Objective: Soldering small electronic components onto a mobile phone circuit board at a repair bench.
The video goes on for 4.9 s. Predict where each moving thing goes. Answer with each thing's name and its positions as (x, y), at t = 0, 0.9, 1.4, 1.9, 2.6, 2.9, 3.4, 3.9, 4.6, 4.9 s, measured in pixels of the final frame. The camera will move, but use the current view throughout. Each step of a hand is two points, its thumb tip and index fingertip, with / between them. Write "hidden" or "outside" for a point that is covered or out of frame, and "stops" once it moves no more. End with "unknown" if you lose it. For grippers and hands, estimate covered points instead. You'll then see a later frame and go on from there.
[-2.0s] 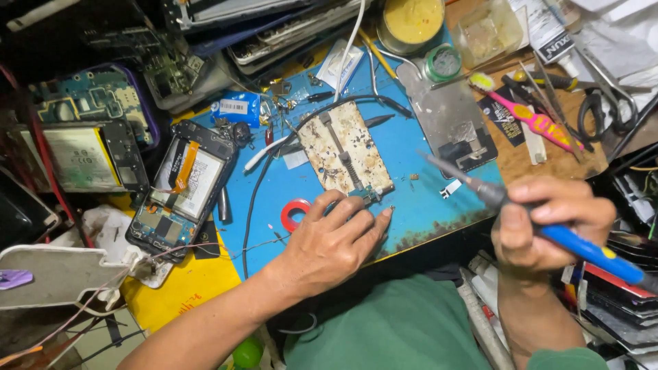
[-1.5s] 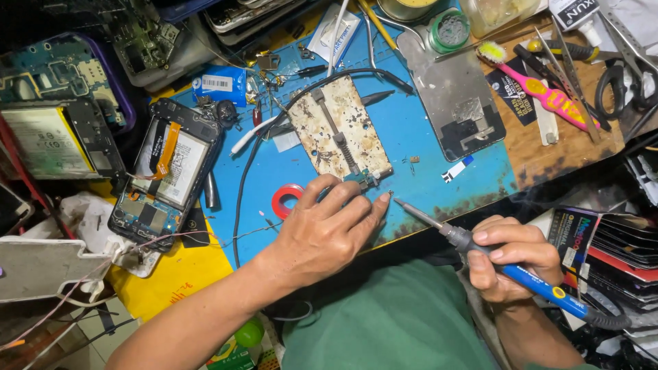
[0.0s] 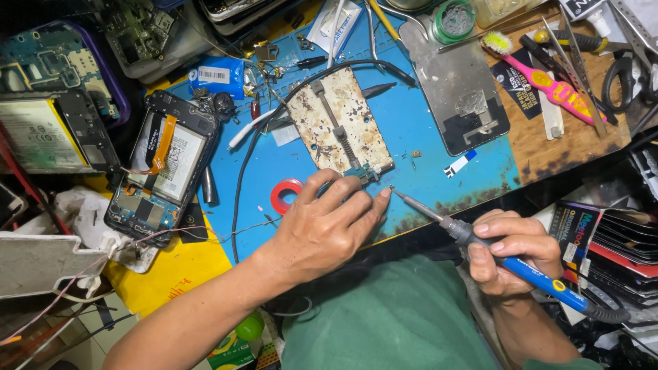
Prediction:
blue soldering iron: (491, 251) (610, 261) (649, 260) outside (499, 245) (498, 245) (495, 249) (507, 253) (550, 257) (542, 253)
left hand: (382, 201)/(384, 192) (383, 206)/(389, 193) (386, 214)/(402, 190) (394, 209)/(397, 193) (389, 198)/(392, 188) (384, 199)/(392, 187) (383, 197)/(391, 188) (382, 195)/(391, 188) (396, 188)/(385, 191) (388, 185)/(388, 183)
right hand: (476, 242)/(503, 248) (609, 258)/(630, 257) unknown

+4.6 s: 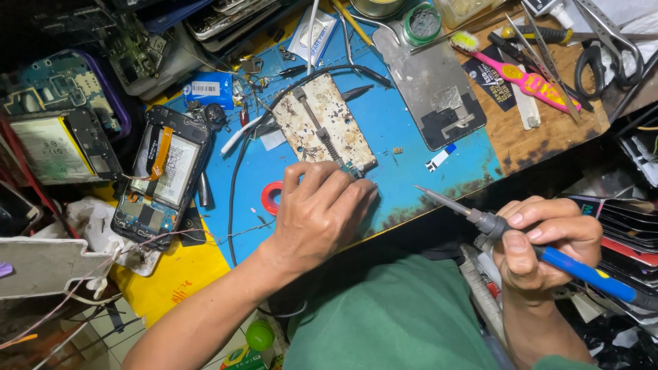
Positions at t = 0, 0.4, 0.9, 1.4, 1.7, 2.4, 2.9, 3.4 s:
blue soldering iron: (526, 244) (520, 240) (611, 242) outside (634, 241) (536, 233) (522, 231) (536, 233)
left hand: (373, 183)/(363, 187) (365, 182)/(365, 180) (352, 181)/(361, 182) (368, 198)/(364, 196) (367, 202)/(364, 198) (356, 187)/(358, 189) (364, 185)/(366, 191) (357, 170)/(362, 184)
right hand: (512, 230)/(538, 235) (505, 227)/(531, 232) (625, 255)/(619, 264) outside (650, 248)/(637, 241) (533, 228)/(556, 226) (520, 229)/(542, 225) (534, 228)/(558, 228)

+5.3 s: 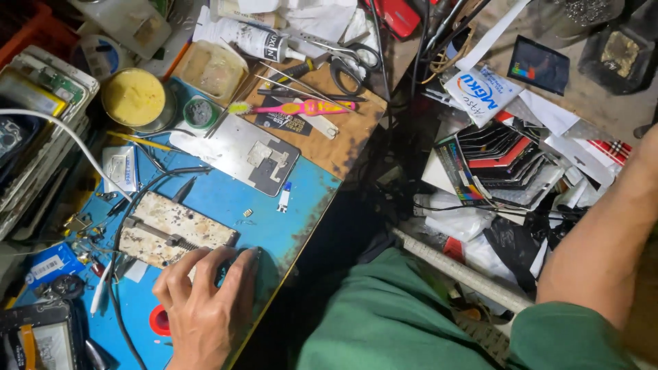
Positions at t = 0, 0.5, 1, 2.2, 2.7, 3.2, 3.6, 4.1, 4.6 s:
small white ribbon cable with blue ends: (284, 197) (284, 197) (284, 197) (284, 197) (277, 203) (275, 205) (281, 206) (279, 210) (275, 174)
left hand: (255, 268)/(247, 250) (250, 255)/(239, 256) (252, 277)/(243, 256) (248, 277)/(238, 261) (234, 284)/(237, 267) (240, 284)/(240, 267) (243, 282)/(240, 267) stops

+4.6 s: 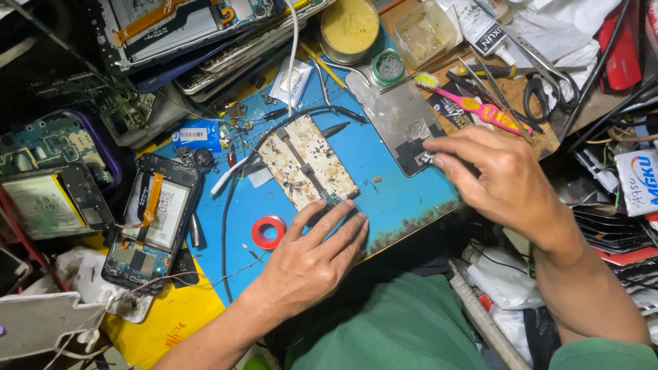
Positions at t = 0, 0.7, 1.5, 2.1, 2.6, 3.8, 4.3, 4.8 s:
blue soldering iron: hidden hidden hidden hidden hidden hidden outside (623, 241)
small white ribbon cable with blue ends: (428, 157) (417, 131) (382, 208) (370, 204) (367, 205) (382, 199) stops
left hand: (363, 241)/(364, 227) (358, 241)/(362, 226) (355, 238)/(358, 228) (353, 239)/(357, 227) (352, 238)/(356, 227) (354, 248)/(379, 224) (364, 248)/(382, 226) (359, 239)/(365, 226)
right hand: (436, 159)/(428, 144) (422, 131)/(420, 126) (389, 227)/(379, 217) (388, 223)/(371, 216) (384, 224)/(368, 218) outside outside outside/(651, 247)

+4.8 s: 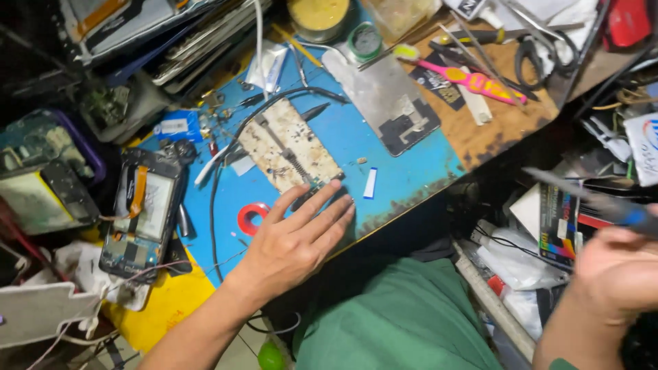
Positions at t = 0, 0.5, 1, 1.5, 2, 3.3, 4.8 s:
blue soldering iron: (635, 217) (464, 187) (454, 184) (451, 189) stops
right hand: outside (458, 176)/(486, 169) (452, 159)/(482, 163) (449, 160)/(479, 166) (450, 164)/(480, 169) (447, 162)/(475, 169) (451, 162)/(480, 164)

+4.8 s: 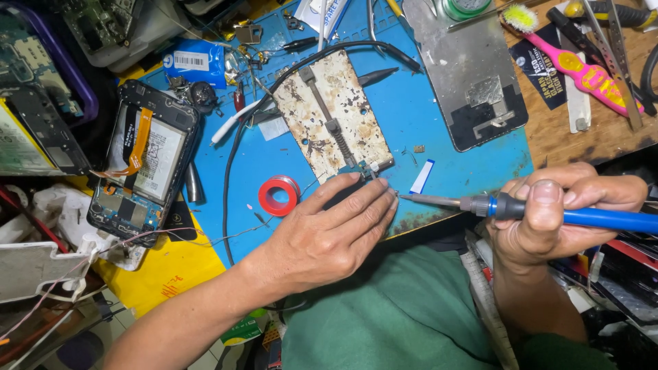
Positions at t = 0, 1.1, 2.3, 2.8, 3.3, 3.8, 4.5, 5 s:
blue soldering iron: (533, 211) (524, 236) (525, 235) (523, 233) (524, 232) (530, 229) (556, 225) (547, 211)
right hand: (545, 179)/(577, 187) (537, 207)/(574, 228) (541, 205)/(576, 226) (540, 198)/(576, 236) (540, 198)/(561, 242) (548, 197)/(577, 220) (578, 192)/(601, 219) (566, 176)/(605, 198)

